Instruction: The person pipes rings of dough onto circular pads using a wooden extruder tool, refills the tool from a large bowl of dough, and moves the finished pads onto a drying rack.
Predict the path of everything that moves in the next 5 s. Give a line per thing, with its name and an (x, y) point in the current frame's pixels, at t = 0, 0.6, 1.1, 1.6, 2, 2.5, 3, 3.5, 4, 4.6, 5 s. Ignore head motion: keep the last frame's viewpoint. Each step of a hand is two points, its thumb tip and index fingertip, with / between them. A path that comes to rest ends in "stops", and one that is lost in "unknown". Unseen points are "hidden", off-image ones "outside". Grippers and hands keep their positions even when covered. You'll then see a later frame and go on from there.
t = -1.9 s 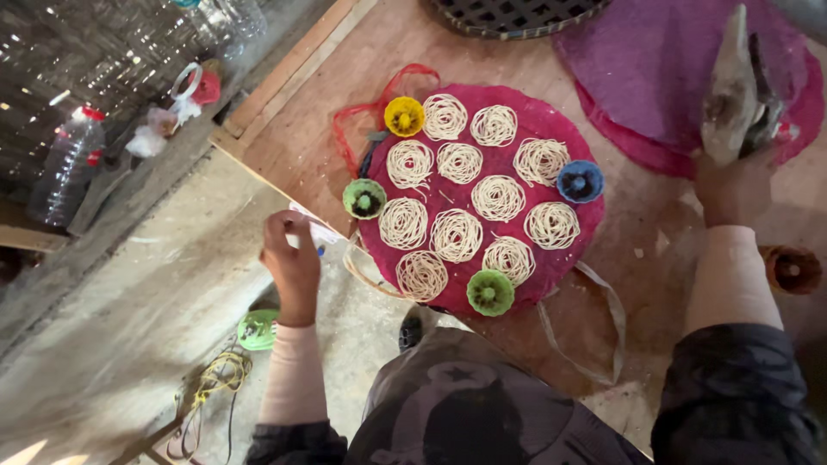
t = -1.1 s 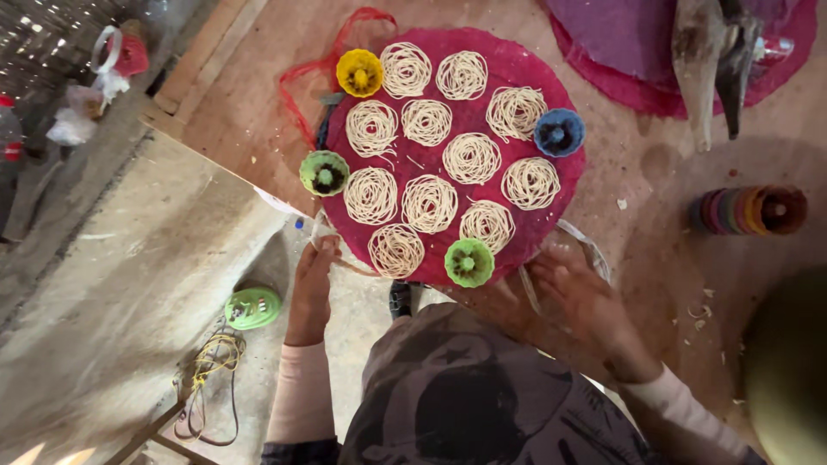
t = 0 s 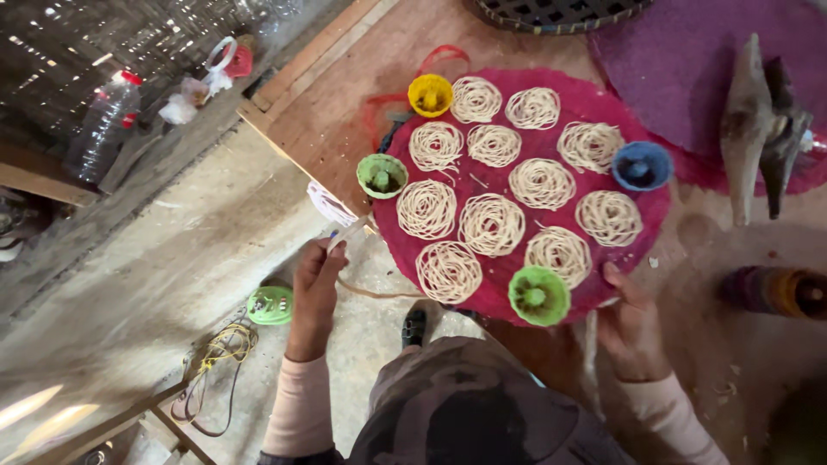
red padded tray with dough rings, cups and straps: (517, 194) (604, 75) outside outside (364, 41) (364, 55) stops
black woven bamboo tray: (562, 8) (562, 8) (562, 8) (562, 8) (562, 8) (562, 8) outside (607, 67) (600, 204) stops
round purple pad: (704, 71) (704, 71) (704, 71) (704, 71) (704, 71) (704, 71) (704, 71) (704, 71) (704, 71) (788, 6) (773, 35)
pale wooden extruder plunger: (746, 127) (746, 127) (746, 127) (746, 127) (746, 127) (746, 127) (746, 127) (746, 127) (746, 127) outside outside
dark wooden extruder barrel with red nozzle: (786, 136) (786, 136) (786, 136) (786, 136) (786, 136) (786, 136) (786, 136) (786, 136) (786, 136) outside outside
left hand: (339, 250)/(346, 245) (346, 291)/(359, 263) (75, 170)/(110, 145) (106, 134)/(126, 126) (167, 123)/(182, 125) (181, 110)/(176, 107) (158, 21)/(172, 37) (384, 89)/(383, 81) (680, 70)/(694, 45) (707, 75)/(709, 71) (733, 88)/(739, 84)
right hand: (610, 266)/(591, 247) (798, 196)/(762, 153) outside (411, 22)/(409, 9) (396, 54)/(394, 46) (462, 74)/(461, 80) outside (740, 130)/(745, 116) (750, 158)/(808, 138) outside outside

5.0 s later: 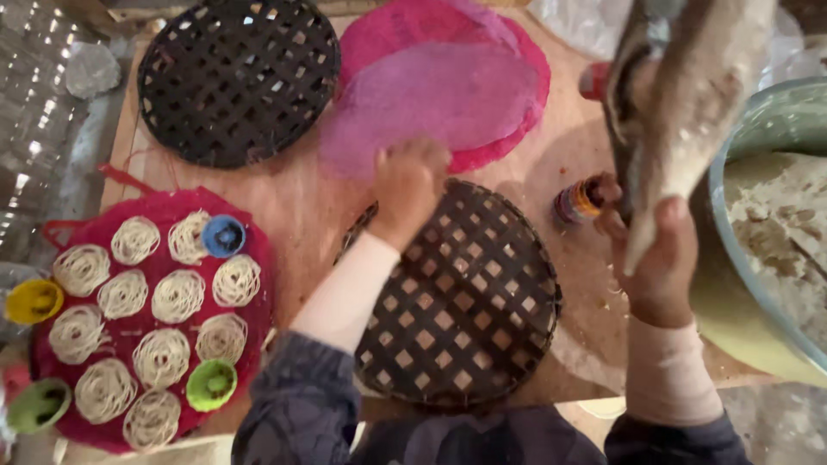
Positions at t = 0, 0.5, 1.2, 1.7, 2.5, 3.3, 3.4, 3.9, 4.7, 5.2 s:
round purple pad: (426, 106) (420, 279) (443, 298) (441, 310) stops
pale wooden extruder plunger: (698, 97) (668, 215) (582, 238) (445, 327) (390, 379) (404, 358) (395, 358) (405, 369) (403, 344) (396, 322)
dark wooden extruder barrel with red nozzle: (628, 97) (599, 191) (521, 223) (429, 359) (414, 404) (419, 392) hidden hidden hidden hidden
left hand: (441, 163)/(442, 156) (479, 400)/(475, 391) (544, 419)/(528, 375) (137, 463)/(201, 382) outside outside outside outside (356, 395)/(358, 376) (362, 419)/(353, 392)
right hand: (678, 202)/(637, 163) (667, 332)/(626, 269) (628, 358)/(580, 303) (521, 333)/(509, 356) (412, 351)/(464, 347) (426, 340)/(478, 321) (422, 339)/(476, 321) (435, 351)/(488, 336) (433, 332)/(437, 319) (429, 315)/(428, 300)

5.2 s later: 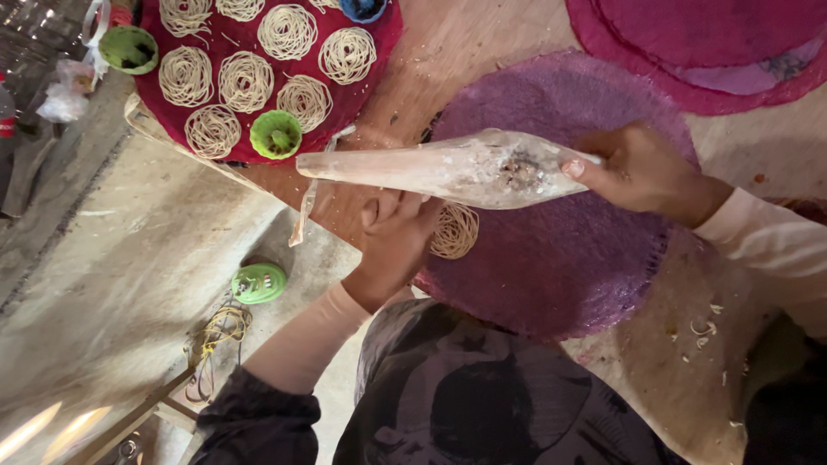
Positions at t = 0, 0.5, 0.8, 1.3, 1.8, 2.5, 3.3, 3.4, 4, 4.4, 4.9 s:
pale wooden extruder plunger: (498, 169) (433, 161) (591, 114) (708, 225) outside (639, 141) (609, 242) (608, 207) (628, 63) (636, 107) (686, 116)
dark wooden extruder barrel with red nozzle: hidden (405, 213) (526, 179) (545, 193) (598, 203) (543, 69) (571, 85) (544, 49) (559, 147) (585, 216) (645, 228)
left hand: (433, 220)/(440, 191) (480, 201)/(476, 155) (521, 150)/(525, 119) (515, 239)/(537, 220) (609, 249)/(634, 218) (559, 44)/(628, 13) (604, 61)/(638, 99) (606, 63)/(646, 91) outside (616, 35)/(594, 6) (700, 97)/(675, 56)
right hand: (570, 166)/(566, 159) (537, 149)/(565, 155) outside (664, 229)/(692, 223) outside (740, 199)/(770, 150) (760, 177)/(744, 148) outside outside outside outside

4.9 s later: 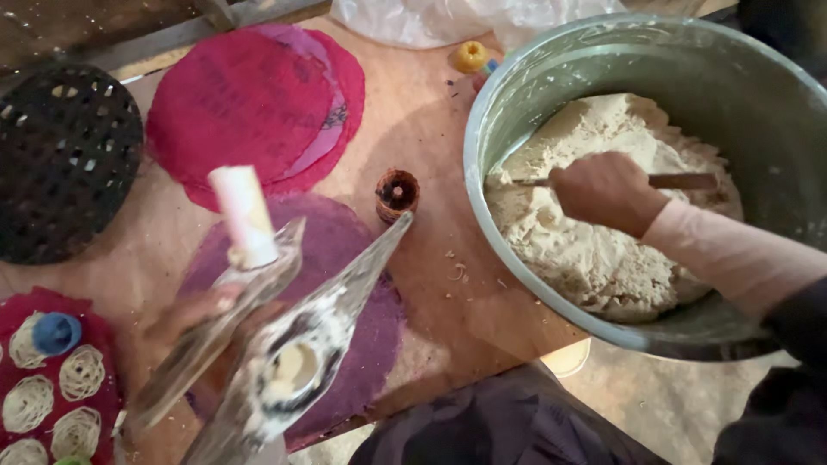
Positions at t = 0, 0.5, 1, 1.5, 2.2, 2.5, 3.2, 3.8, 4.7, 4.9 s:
pale wooden extruder plunger: (233, 304) (231, 290) (145, 331) (107, 377) outside (253, 422) outside (174, 364) (192, 426) (200, 412)
dark wooden extruder barrel with red nozzle: (297, 366) (308, 323) (242, 357) (191, 365) outside outside outside (175, 429) (211, 463) (221, 445)
thin dough scooping stick: (614, 182) (545, 321) outside outside outside outside hidden hidden hidden hidden
scooped lump of dough: (501, 183) (447, 243) (247, 337) (195, 361) outside hidden hidden hidden hidden hidden
left hand: (213, 302)/(183, 294) (274, 288)/(241, 289) (203, 317)/(167, 320) (177, 353)/(168, 341) outside outside/(11, 431) outside (189, 437)/(145, 416) outside outside
right hand: (565, 186)/(574, 191) (583, 290)/(567, 265) (318, 360)/(321, 341) (326, 362)/(328, 353) (362, 381)/(302, 393) (285, 352)/outside outside/(152, 460) (232, 377)/(250, 359) (256, 358)/(300, 336) (268, 345)/(313, 318)

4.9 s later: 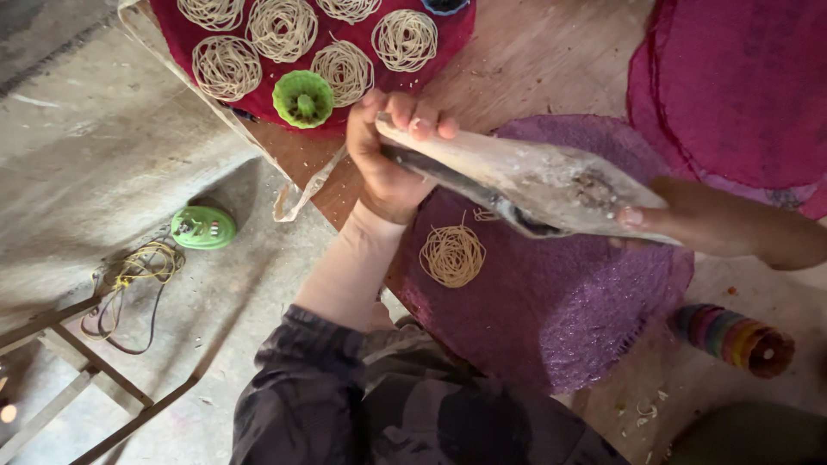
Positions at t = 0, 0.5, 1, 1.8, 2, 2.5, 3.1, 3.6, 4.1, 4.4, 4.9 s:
pale wooden extruder plunger: (556, 185) (535, 185) (521, 169) (559, 187) (559, 189) (600, 152) (581, 258) (551, 301) (530, 307) (551, 295) (551, 312)
dark wooden extruder barrel with red nozzle: (519, 217) (499, 217) (384, 132) (511, 206) (513, 202) (547, 163) (547, 295) (523, 328) (508, 339) (527, 325) (524, 341)
left hand: (360, 97)/(390, 119) (326, 83)/(352, 99) (315, 45)/(348, 96) (483, 115)/(506, 120) (530, 157)/(543, 157) (476, 165)/(490, 153) (367, 159)/(448, 192) (390, 221)/(407, 254) (335, 241)/(364, 266) (380, 221)/(400, 257) (386, 231)/(400, 267)
right hand: (615, 215)/(619, 234) (592, 219)/(620, 243) (582, 218)/(585, 201) (617, 241)/(609, 219) (615, 242)/(608, 212) (645, 217)/(632, 199) (649, 286)/(605, 304) (614, 311)/(609, 330) (597, 318)/(623, 339) (614, 310)/(640, 317) (611, 327)/(651, 348)

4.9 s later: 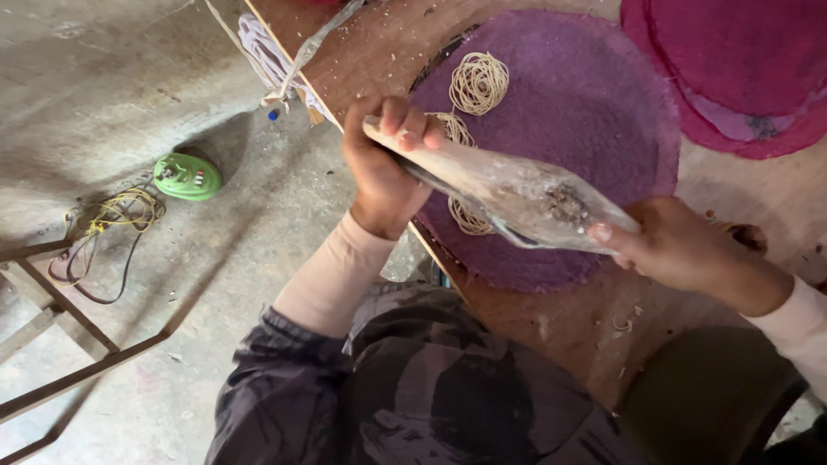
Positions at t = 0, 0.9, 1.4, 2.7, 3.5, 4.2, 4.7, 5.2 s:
pale wooden extruder plunger: (530, 198) (534, 182) (543, 159) (232, 217) (258, 193) (625, 134) outside outside
dark wooden extruder barrel with red nozzle: (501, 230) (488, 203) (477, 160) hidden hidden (509, 185) (526, 192) (573, 191)
left hand: (370, 92)/(382, 132) (490, 176)/(502, 167) (447, 202)/(453, 190) (304, 198)/(283, 172) (316, 183)/(298, 161) (540, 136)/(552, 114) (518, 243)/(550, 204) (607, 211)/(636, 157)
right hand: (586, 225)/(622, 258) (593, 219)/(585, 200) (605, 198)/(602, 183) (517, 138)/(497, 119) (540, 108)/(522, 89) (629, 37)/outside (753, 255)/outside outside

